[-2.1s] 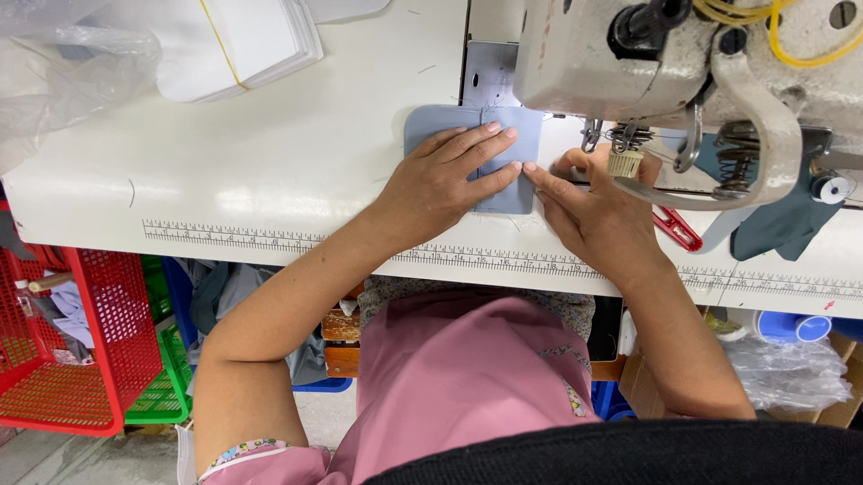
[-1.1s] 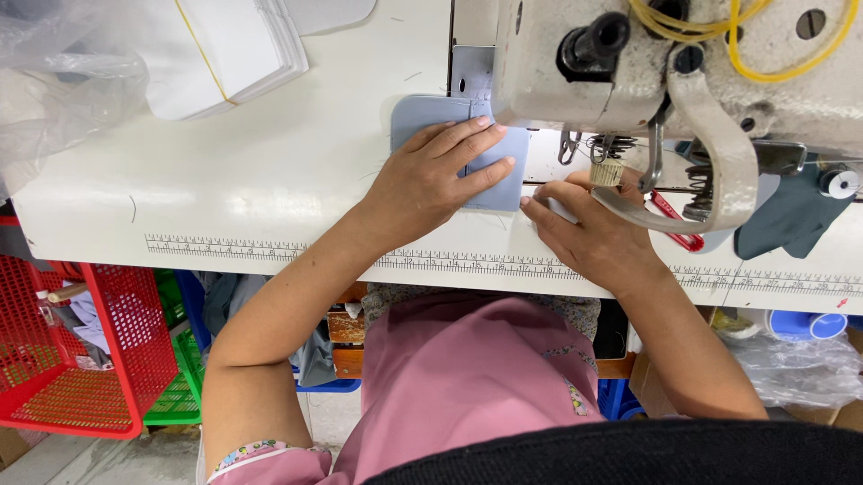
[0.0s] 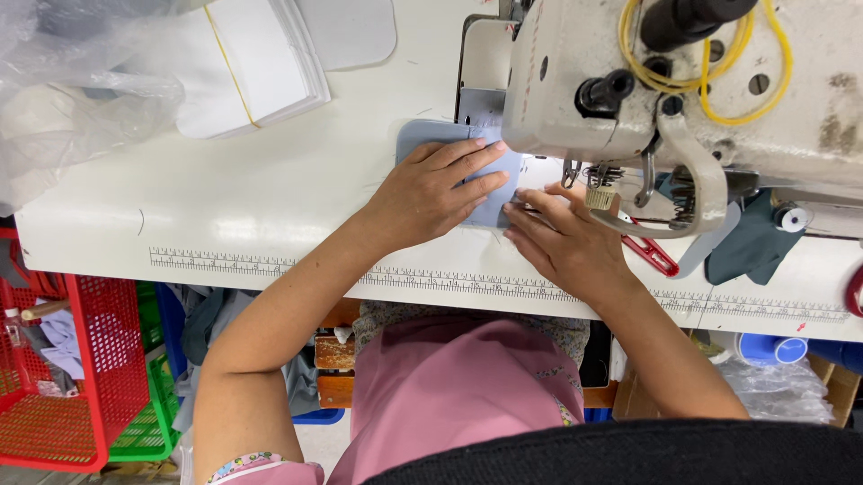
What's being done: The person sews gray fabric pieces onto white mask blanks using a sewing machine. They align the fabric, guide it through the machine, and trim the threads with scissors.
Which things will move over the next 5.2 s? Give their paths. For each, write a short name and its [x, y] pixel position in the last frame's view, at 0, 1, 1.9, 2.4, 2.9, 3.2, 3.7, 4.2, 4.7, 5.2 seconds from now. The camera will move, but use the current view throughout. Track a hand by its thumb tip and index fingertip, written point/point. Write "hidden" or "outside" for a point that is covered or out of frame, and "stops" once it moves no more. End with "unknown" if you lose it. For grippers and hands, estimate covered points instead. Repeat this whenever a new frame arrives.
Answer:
small blue-gray fabric piece with rounded corners: [458, 172] [463, 170] [457, 167] [458, 168] [458, 164] [458, 166] [456, 168] [459, 167] [464, 152] [465, 136]
left hand: [482, 192]/[508, 174] [408, 113]/[434, 103] [404, 139]/[427, 106] [416, 142]/[431, 107] [464, 174]/[491, 170] [471, 182]/[497, 177] [482, 195]/[502, 179] [482, 195]/[500, 180] [482, 179]/[498, 165] [489, 192]/[490, 182]
right hand: [514, 229]/[511, 210] [502, 199]/[511, 171] [501, 199]/[512, 171] [508, 193]/[503, 168] [503, 203]/[497, 168] [536, 197]/[523, 171] [539, 195]/[523, 168] [543, 196]/[524, 171] [542, 205]/[521, 181] [539, 208]/[509, 184]

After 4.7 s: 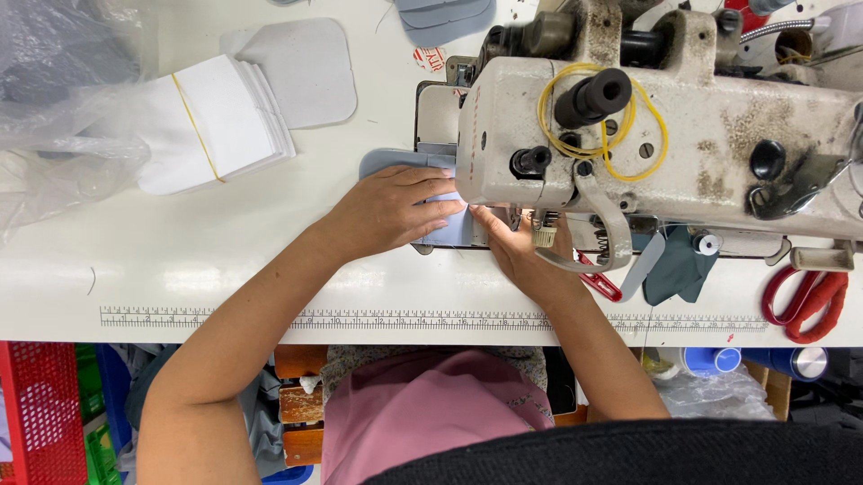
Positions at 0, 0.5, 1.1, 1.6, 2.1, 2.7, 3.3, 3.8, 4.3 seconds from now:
small blue-gray fabric piece with rounded corners: [423, 197] [424, 183] [422, 135] [424, 132] [413, 140] [428, 222] [429, 221] [431, 217] [449, 219]
left hand: [442, 220]/[455, 207] [449, 232]/[449, 223] [446, 183]/[459, 181] [448, 176]/[457, 175] [445, 182]/[464, 178] [408, 207]/[446, 199] [412, 224]/[418, 219] [436, 279]/[439, 263] [396, 176]/[406, 171]
right hand: [498, 241]/[477, 221] [495, 244]/[467, 224] [492, 244]/[468, 206] [511, 224]/[491, 200] [509, 225]/[486, 203] [498, 238]/[468, 213] [507, 267]/[477, 254] [499, 269]/[476, 250] [508, 258]/[494, 243]

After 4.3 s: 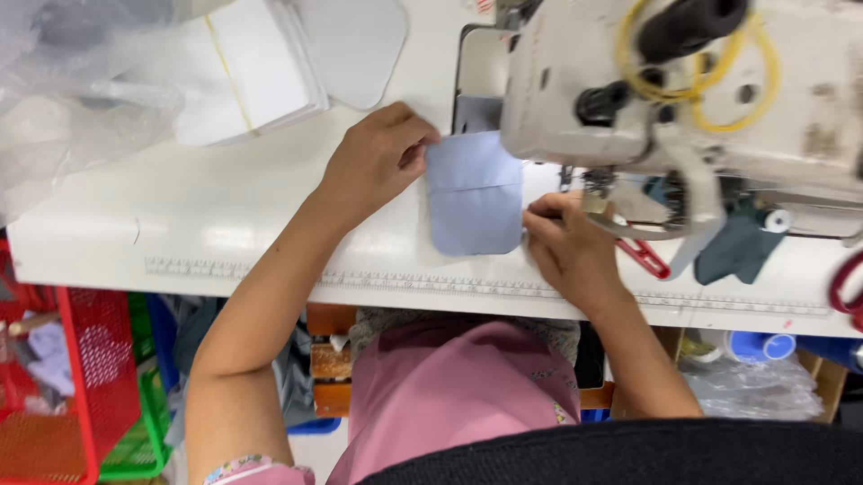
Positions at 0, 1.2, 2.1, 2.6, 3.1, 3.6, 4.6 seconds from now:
small blue-gray fabric piece with rounded corners: [475, 193] [461, 200] [462, 202] [479, 196] [458, 197] [452, 189] [457, 148]
left hand: [421, 147]/[430, 142] [455, 201]/[442, 185] [470, 225]/[485, 193] [476, 238]/[493, 210] [480, 222]/[490, 189] [472, 226]/[487, 189] [480, 199]/[485, 185]
right hand: [536, 234]/[521, 219] [520, 225]/[491, 215] [520, 214]/[507, 203] [526, 197]/[503, 184] [521, 226]/[499, 213] [518, 224]/[494, 212] [525, 218]/[496, 191]

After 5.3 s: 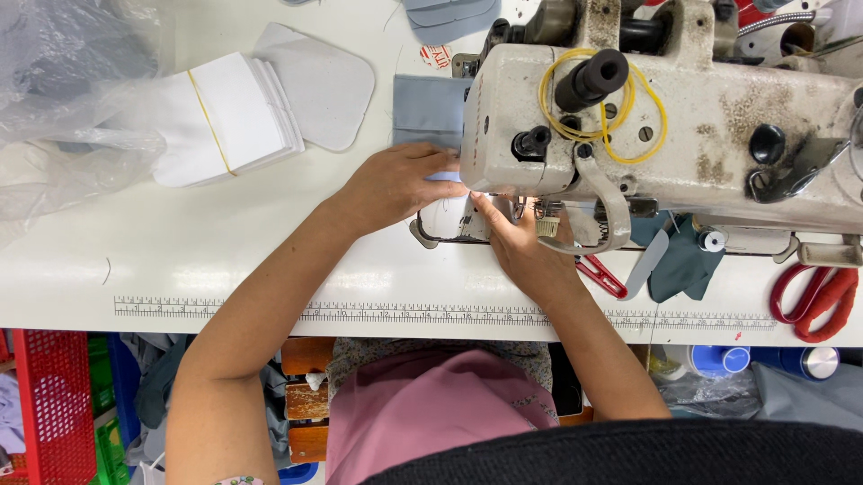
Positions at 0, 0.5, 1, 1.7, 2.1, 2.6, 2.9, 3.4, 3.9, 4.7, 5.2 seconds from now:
small blue-gray fabric piece with rounded corners: [436, 133] [425, 123] [418, 129] [415, 165] [424, 163] [425, 141] [418, 139] [416, 154] [431, 197] [438, 177] [438, 154]
left hand: [445, 189]/[454, 189] [449, 180]/[461, 178] [447, 185]/[460, 183] [457, 202]/[464, 194] [451, 198]/[464, 195] [450, 181]/[462, 179] [448, 177]/[459, 175] [443, 184]/[454, 183] [460, 216]/[457, 207] [455, 209]/[464, 197] [458, 188]/[461, 178]
right hand: [497, 231]/[467, 202] [504, 231]/[480, 202] [507, 229]/[484, 200] [508, 228]/[488, 204] [510, 227]/[490, 207] [511, 228]/[490, 208] [510, 227]/[490, 206] [512, 227]/[494, 204] [511, 228]/[491, 204] [500, 236]/[472, 220] [502, 231]/[474, 207]

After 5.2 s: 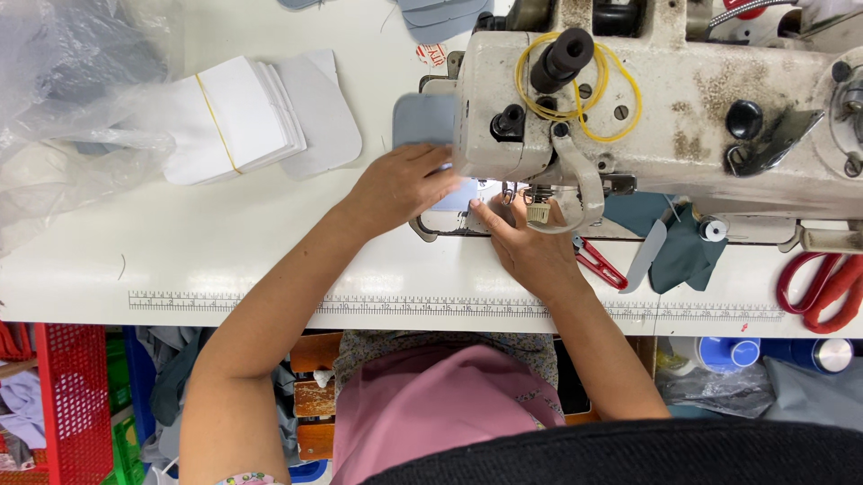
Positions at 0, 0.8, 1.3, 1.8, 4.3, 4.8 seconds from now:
small blue-gray fabric piece with rounded corners: [436, 151] [436, 106] [333, 120] [461, 323] hidden hidden
large gray fabric piece with dark green band: [817, 393] [817, 393] [817, 393] [817, 393] [841, 432] outside
left hand: [456, 183]/[458, 174] [460, 93]/[445, 40] [293, 155]/[292, 126] [394, 313]/[405, 311] unknown
right hand: [500, 226]/[471, 202] [507, 222]/[484, 200] [477, 232]/[463, 204] [494, 274]/[493, 293] outside outside

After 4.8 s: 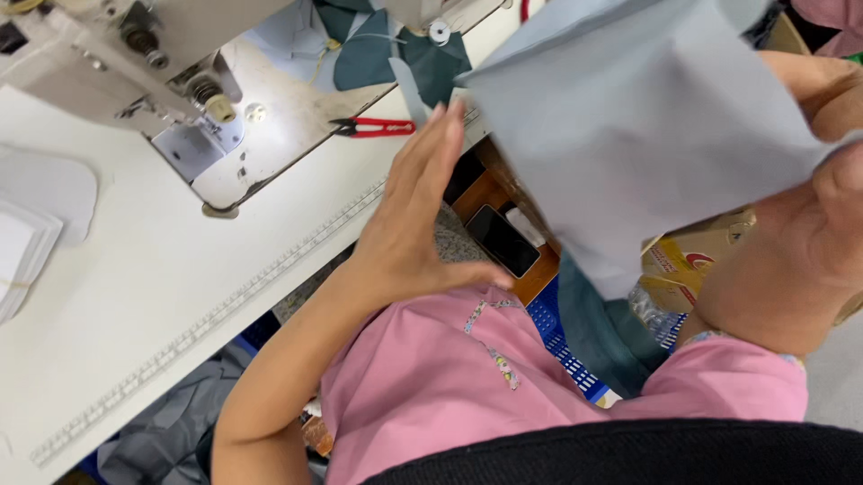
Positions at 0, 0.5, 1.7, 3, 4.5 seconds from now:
large gray fabric piece with dark green band: [627, 135] hidden [59, 448] [104, 391] outside
left hand: [505, 286]/[454, 133] outside [212, 333]/[210, 331] [197, 351]/[202, 349] [170, 367]/[170, 368]
right hand: [836, 138]/[813, 142] [233, 482]/[173, 404] [258, 294]/[252, 281] [289, 271]/[278, 260] [215, 316]/[211, 322]

